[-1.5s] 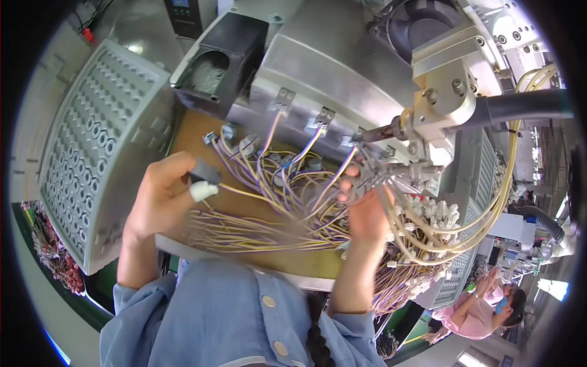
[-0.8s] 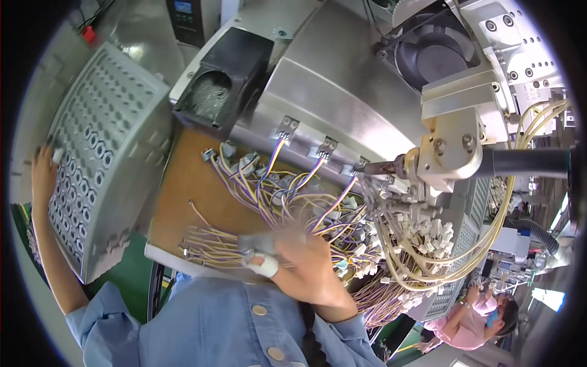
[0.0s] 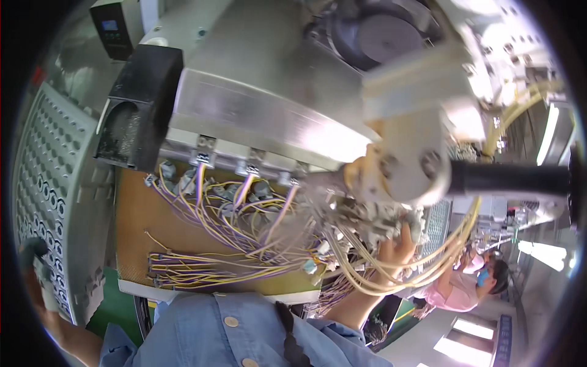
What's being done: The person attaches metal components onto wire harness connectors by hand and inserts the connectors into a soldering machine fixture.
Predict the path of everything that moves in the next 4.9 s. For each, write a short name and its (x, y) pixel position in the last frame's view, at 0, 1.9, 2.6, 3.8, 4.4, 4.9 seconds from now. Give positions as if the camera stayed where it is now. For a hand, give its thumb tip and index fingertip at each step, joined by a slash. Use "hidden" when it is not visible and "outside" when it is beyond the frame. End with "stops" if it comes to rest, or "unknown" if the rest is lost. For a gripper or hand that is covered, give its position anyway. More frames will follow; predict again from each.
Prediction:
yellow and purple wire harness: hidden (303, 315) (340, 256) stops
round metal component: (39, 250) (279, 316) (345, 221) hidden hidden hidden
left hand: (45, 272)/(32, 245) (250, 298)/(264, 294) (266, 271)/(268, 241) (291, 180)/(269, 173) (313, 201)/(286, 180) (319, 197)/(294, 178)
right hand: (392, 220)/(394, 215) (283, 294)/(282, 286) (356, 216)/(331, 209) (398, 239)/(379, 233) (387, 239)/(384, 227) (389, 240)/(379, 229)

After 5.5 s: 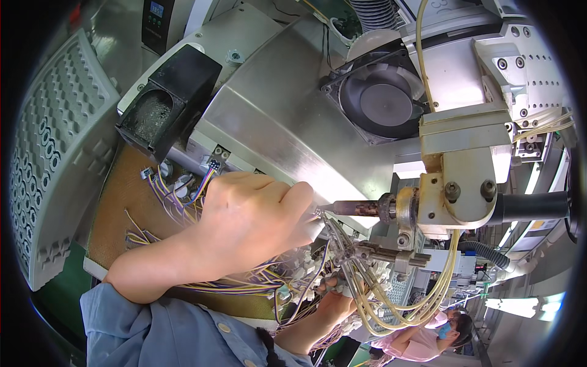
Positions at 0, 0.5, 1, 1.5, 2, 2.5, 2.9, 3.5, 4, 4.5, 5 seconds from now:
wire harness with round metal component: hidden hidden (259, 261) (241, 277) (239, 271) (234, 264) (184, 195) hidden hidden hidden hidden
left hand: (297, 223)/(296, 202) (305, 226)/(282, 207) (264, 268)/(224, 251) (249, 286)/(205, 266) (244, 288)/(214, 265) (229, 276)/(203, 255) (169, 212)/(152, 195) (108, 231)/(113, 221) (159, 267)/(169, 257) (163, 246)/(167, 243) (111, 225)/(119, 221)
right hand: (355, 278)/(346, 268) (356, 280)/(344, 271) (352, 294)/(346, 282) (342, 303)/(332, 294) (336, 303)/(327, 293) (334, 306)/(324, 297) (217, 296)/(219, 287) (235, 286)/(236, 271) (285, 281)/(288, 282) (279, 283)/(282, 286) (271, 324)/(273, 316)

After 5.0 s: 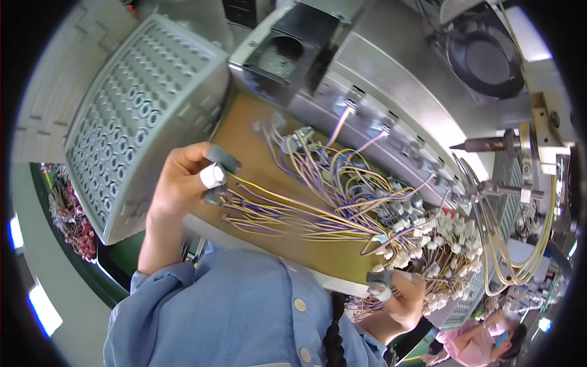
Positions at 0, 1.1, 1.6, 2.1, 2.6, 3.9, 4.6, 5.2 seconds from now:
yellow and purple wire harness: (289, 202) (273, 237) (341, 249) (328, 265) (334, 268) (411, 211) (419, 235) (413, 233)
yellow and purple wire harness: hidden hidden hidden hidden hidden (294, 208) (285, 168) (240, 194)
round metal component: hidden (132, 100) (137, 88) (320, 236) (326, 253) (430, 212) hidden hidden
left hand: (227, 166)/(233, 165) (136, 113)/(137, 95) (135, 109)/(136, 69) (306, 242)/(317, 214) (298, 239)/(319, 232) (228, 182)/(237, 175) (214, 154)/(213, 144) (217, 199)/(212, 192)
right hand: (372, 284)/(375, 276) (293, 224)/(285, 209) (347, 236)/(353, 217) (327, 260)/(336, 254) (327, 263)/(336, 267) (455, 211)/(440, 196) (459, 220)/(464, 218) (263, 212)/(265, 185)

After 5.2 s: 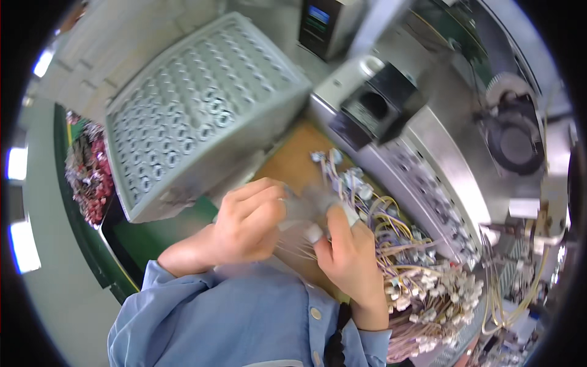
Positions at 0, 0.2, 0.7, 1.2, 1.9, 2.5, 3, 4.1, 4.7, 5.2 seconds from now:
yellow and purple wire harness: (303, 216) (324, 212) (343, 252) (344, 260) (346, 256) (361, 233) (389, 238) (390, 185) stops
yellow and purple wire harness: hidden hidden hidden hidden hidden hidden (307, 205) (331, 226) (347, 234) (354, 229)
round metal component: hidden (209, 108) (228, 129) (334, 244) (336, 248) (349, 221) (398, 212) (407, 164) stops
round metal component: hidden hidden hidden hidden hidden hidden hidden hidden (196, 95) (326, 195)
left hand: (280, 214)/(285, 208) (207, 130)/(216, 101) (220, 149)/(226, 108) (316, 249)/(329, 228) (310, 241)/(326, 226) (321, 214)/(340, 196) (271, 189)/(282, 185) (304, 203)/(303, 193) (177, 109)/(189, 89) (308, 215)/(317, 176)
right hand: (315, 235)/(324, 212) (317, 223)/(321, 208) (330, 253)/(342, 236) (333, 262)/(353, 257) (336, 260)/(361, 261) (344, 236)/(339, 224) (403, 223)/(384, 210) (413, 172)/(391, 164) (336, 249)/(340, 233) (345, 238)/(349, 231)

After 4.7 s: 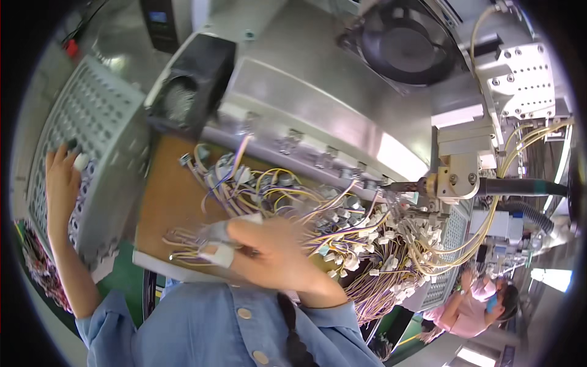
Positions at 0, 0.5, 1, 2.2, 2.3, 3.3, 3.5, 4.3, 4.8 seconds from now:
yellow and purple wire harness: (206, 240) (222, 229) (240, 243) (247, 228) (252, 228) (274, 180) stops
yellow and purple wire harness: hidden hidden hidden hidden hidden (190, 247) (223, 243) (252, 248) (273, 255)
round metal component: (75, 154) (167, 210) (217, 236) (219, 226) (223, 223) (284, 149) stops
round metal component: hidden hidden hidden hidden hidden hidden hidden (157, 232) (259, 250)
left hand: (67, 175)/(69, 152) (166, 234)/(161, 192) (201, 242)/(204, 222) (204, 230)/(199, 210) (197, 228)/(194, 212) (171, 242)/(168, 225) (109, 193)/(104, 174) (163, 245)/(153, 200) (237, 254)/(250, 233)
right hand: (210, 256)/(210, 237) (222, 238)/(227, 228) (239, 246)/(247, 247) (232, 236)/(236, 232) (235, 232)/(237, 228) (227, 251)/(229, 221) (228, 243)/(223, 235) (255, 251)/(258, 246) (265, 263)/(282, 256)

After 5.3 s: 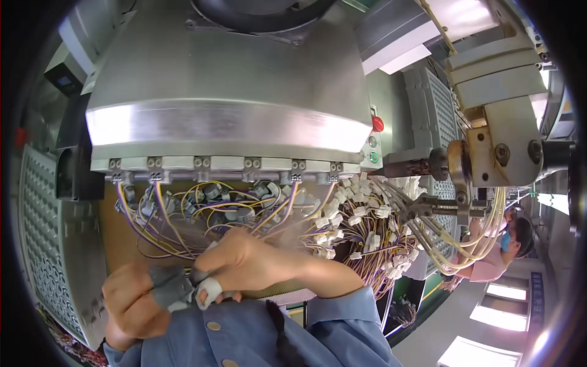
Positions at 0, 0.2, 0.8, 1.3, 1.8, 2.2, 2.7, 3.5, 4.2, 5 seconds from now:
yellow and purple wire harness: (200, 284) (188, 290) (205, 229) (204, 221) (203, 212) stops
yellow and purple wire harness: hidden hidden (166, 285) (121, 300) (166, 302) (167, 314) (189, 319) (201, 321) (275, 224) (201, 266)
yellow and purple wire harness: hidden hidden hidden hidden hidden hidden hidden hidden (205, 275) (132, 293)
round metal component: (187, 292) (176, 291) (202, 194) (201, 187) (201, 180) (201, 180) (201, 180) (201, 180) (201, 180) hidden
round metal component: hidden hidden hidden hidden (54, 267) (152, 291) (191, 294) (210, 301) (281, 192) hidden
left hand: (170, 295)/(165, 285) (163, 296)/(155, 283) (156, 284)/(148, 275) (126, 284)/(118, 280) (58, 274)/(50, 261) (156, 312)/(142, 271) (183, 304)/(173, 278) (191, 299)/(178, 290) (169, 307)/(167, 289) (113, 297)/(106, 292)
right hand: (200, 300)/(204, 292) (190, 307)/(191, 292) (232, 192)/(214, 192) (177, 279)/(175, 249) (183, 288)/(180, 283) (185, 302)/(188, 294) (208, 312)/(213, 301) (206, 306)/(197, 277) (298, 189)/(281, 185) (146, 293)/(126, 262)

